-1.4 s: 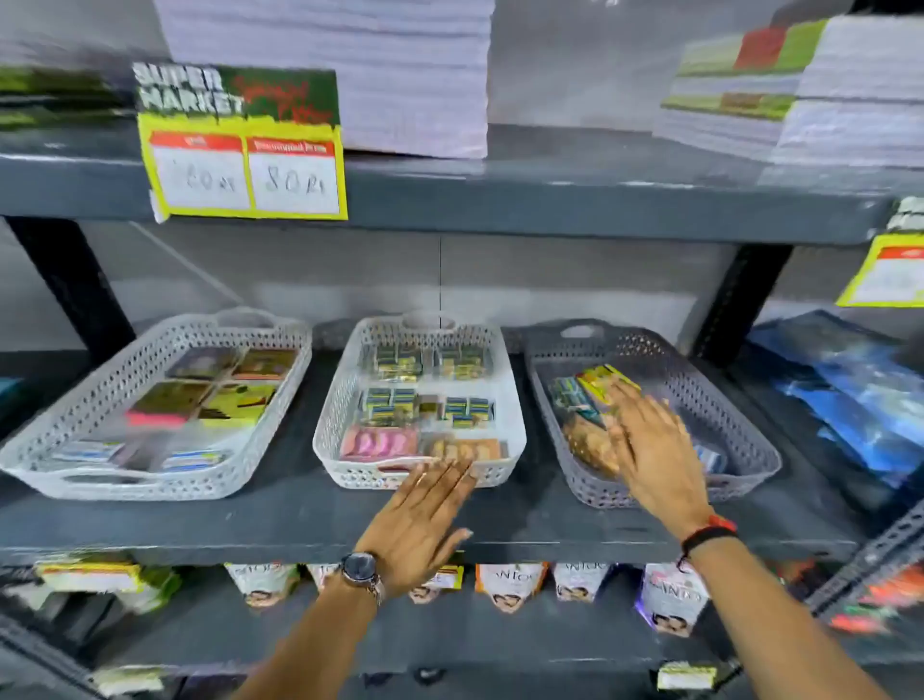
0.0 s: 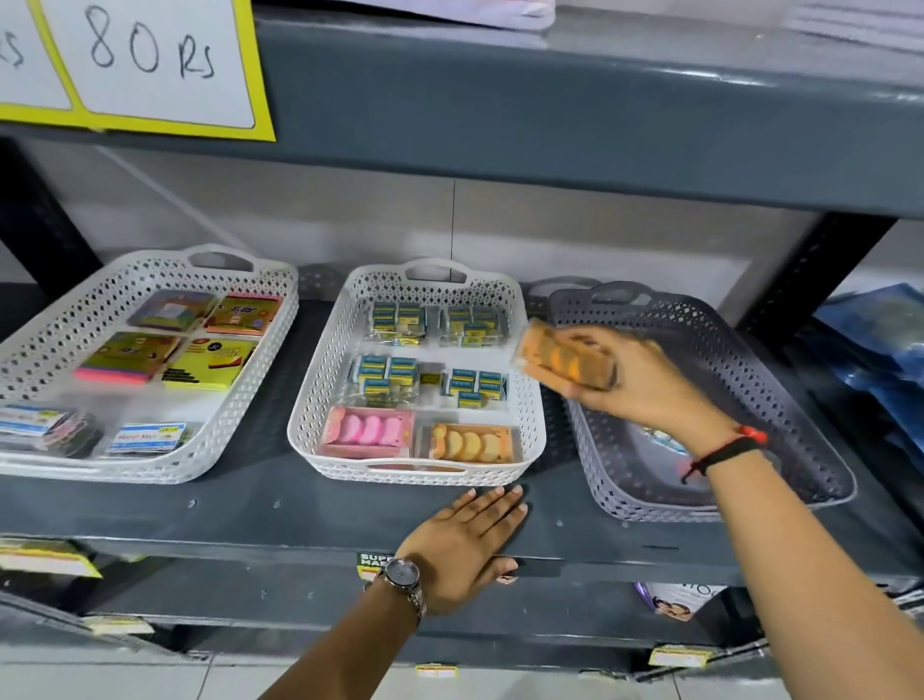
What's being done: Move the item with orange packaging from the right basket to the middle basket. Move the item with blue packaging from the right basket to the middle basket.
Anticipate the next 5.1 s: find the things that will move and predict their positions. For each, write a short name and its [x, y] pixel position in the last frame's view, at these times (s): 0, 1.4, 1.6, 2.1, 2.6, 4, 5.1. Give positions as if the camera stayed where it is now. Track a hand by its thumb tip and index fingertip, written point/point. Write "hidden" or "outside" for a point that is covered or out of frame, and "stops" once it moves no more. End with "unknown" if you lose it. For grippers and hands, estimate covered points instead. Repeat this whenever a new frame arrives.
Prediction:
orange eraser pack: [566, 359] [473, 433] stops
blue-and-yellow striped pack: [661, 437] [662, 425] [655, 418] [610, 329] [476, 376] [476, 379] hidden
blue-and-yellow striped pack: [597, 374] [597, 374] [597, 374] [597, 374] [597, 374] [591, 368] [483, 368]
left hand: [515, 534]/[507, 530] [522, 551]/[523, 500] [522, 557]/[530, 494] [513, 537]/[505, 523] [514, 531]/[511, 522] [513, 532]/[513, 513] [511, 532]/[510, 511]
right hand: [559, 395]/[551, 332] [633, 396]/[686, 406] [624, 414]/[684, 408] [596, 352]/[614, 325] [495, 394]/[473, 342] [584, 387]/[614, 385] [494, 387]/[484, 341]

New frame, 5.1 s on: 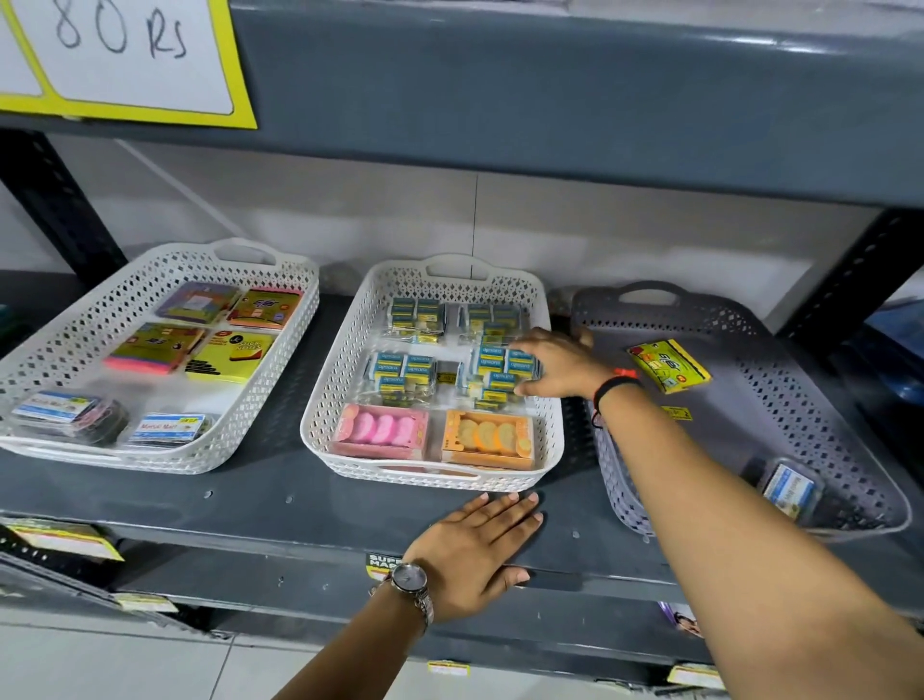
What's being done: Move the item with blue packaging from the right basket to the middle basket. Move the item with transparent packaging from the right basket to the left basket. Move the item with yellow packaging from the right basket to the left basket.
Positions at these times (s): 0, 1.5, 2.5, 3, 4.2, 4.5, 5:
clear plastic box with label: [790, 489] [754, 461] [216, 324] [140, 399] [151, 419] stops
yellow sticky-note pack: [668, 365] [668, 365] [668, 365] hidden [650, 369] [666, 362] [668, 374]
left hand: [524, 543]/[525, 519] [527, 543]/[531, 518] [292, 501]/[299, 467] [283, 509]/[303, 473] [318, 502]/[311, 461] stops
right hand: [512, 389]/[504, 341] [717, 469]/[759, 450] [240, 363]/[244, 304] [155, 427]/[167, 378] [622, 333]/[640, 339] [640, 383]/[674, 385] [642, 398]/[687, 384]

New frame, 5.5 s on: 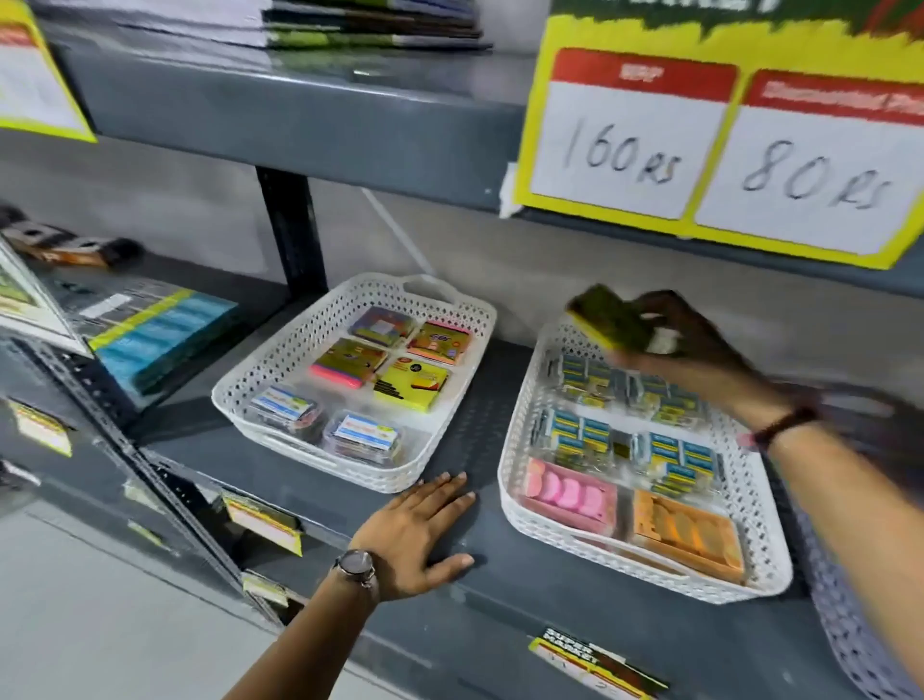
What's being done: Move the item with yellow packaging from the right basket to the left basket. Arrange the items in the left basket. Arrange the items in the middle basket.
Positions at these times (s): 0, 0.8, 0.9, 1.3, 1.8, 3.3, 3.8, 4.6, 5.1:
yellow sticky-note pack: [609, 319] [408, 381] stops
left hand: [474, 538]/[465, 502] [471, 540]/[466, 505] [471, 539]/[465, 505] [385, 427]/[399, 408] [384, 380]/[392, 374] [339, 449]/[380, 406] [332, 446]/[369, 420] [612, 475]/[628, 446] [646, 527]/[680, 496]
right hand: [622, 381]/[641, 324] [406, 405]/[417, 369] [402, 402]/[415, 367] [420, 357]/[420, 362] [401, 406]/[419, 362] [382, 467]/[390, 422] [383, 469]/[385, 429] [698, 548]/[686, 486] [717, 554]/[683, 511]

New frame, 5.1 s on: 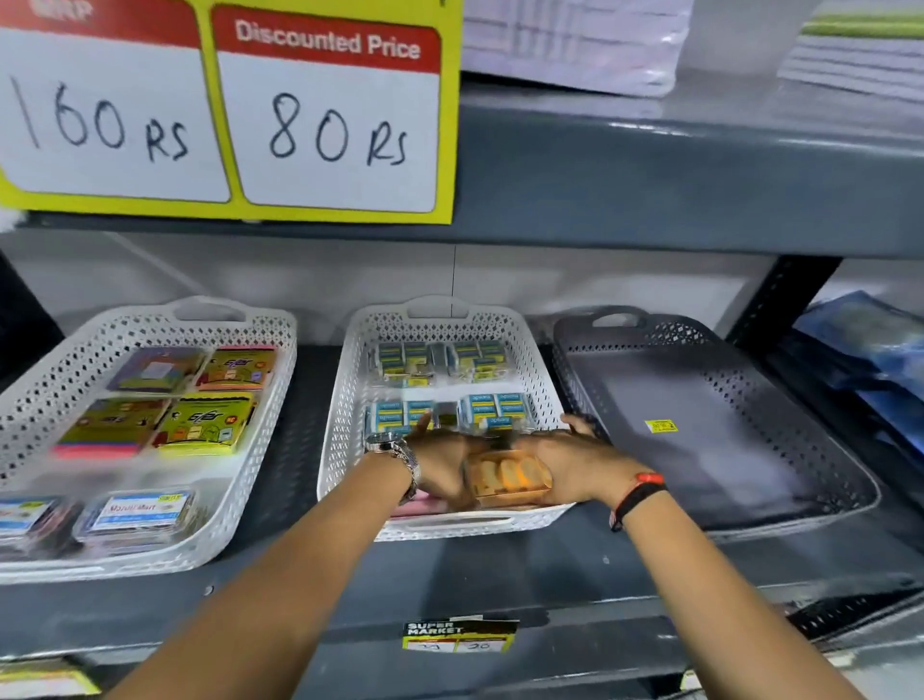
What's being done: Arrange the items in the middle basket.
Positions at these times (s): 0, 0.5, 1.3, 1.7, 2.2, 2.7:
blue-and-yellow striped pack: [497, 411] [497, 411] [494, 415] [494, 414] [492, 437] hidden
left hand: [477, 486]/[501, 445] [492, 491]/[501, 449] [476, 441]/[479, 384] [475, 438]/[477, 381] [384, 452]/[400, 378] [391, 451]/[398, 393]
right hand: [539, 483]/[508, 456] [538, 487]/[509, 457] [518, 436]/[492, 386] [512, 440]/[489, 382] [433, 438]/[413, 383] [431, 443]/[411, 403]

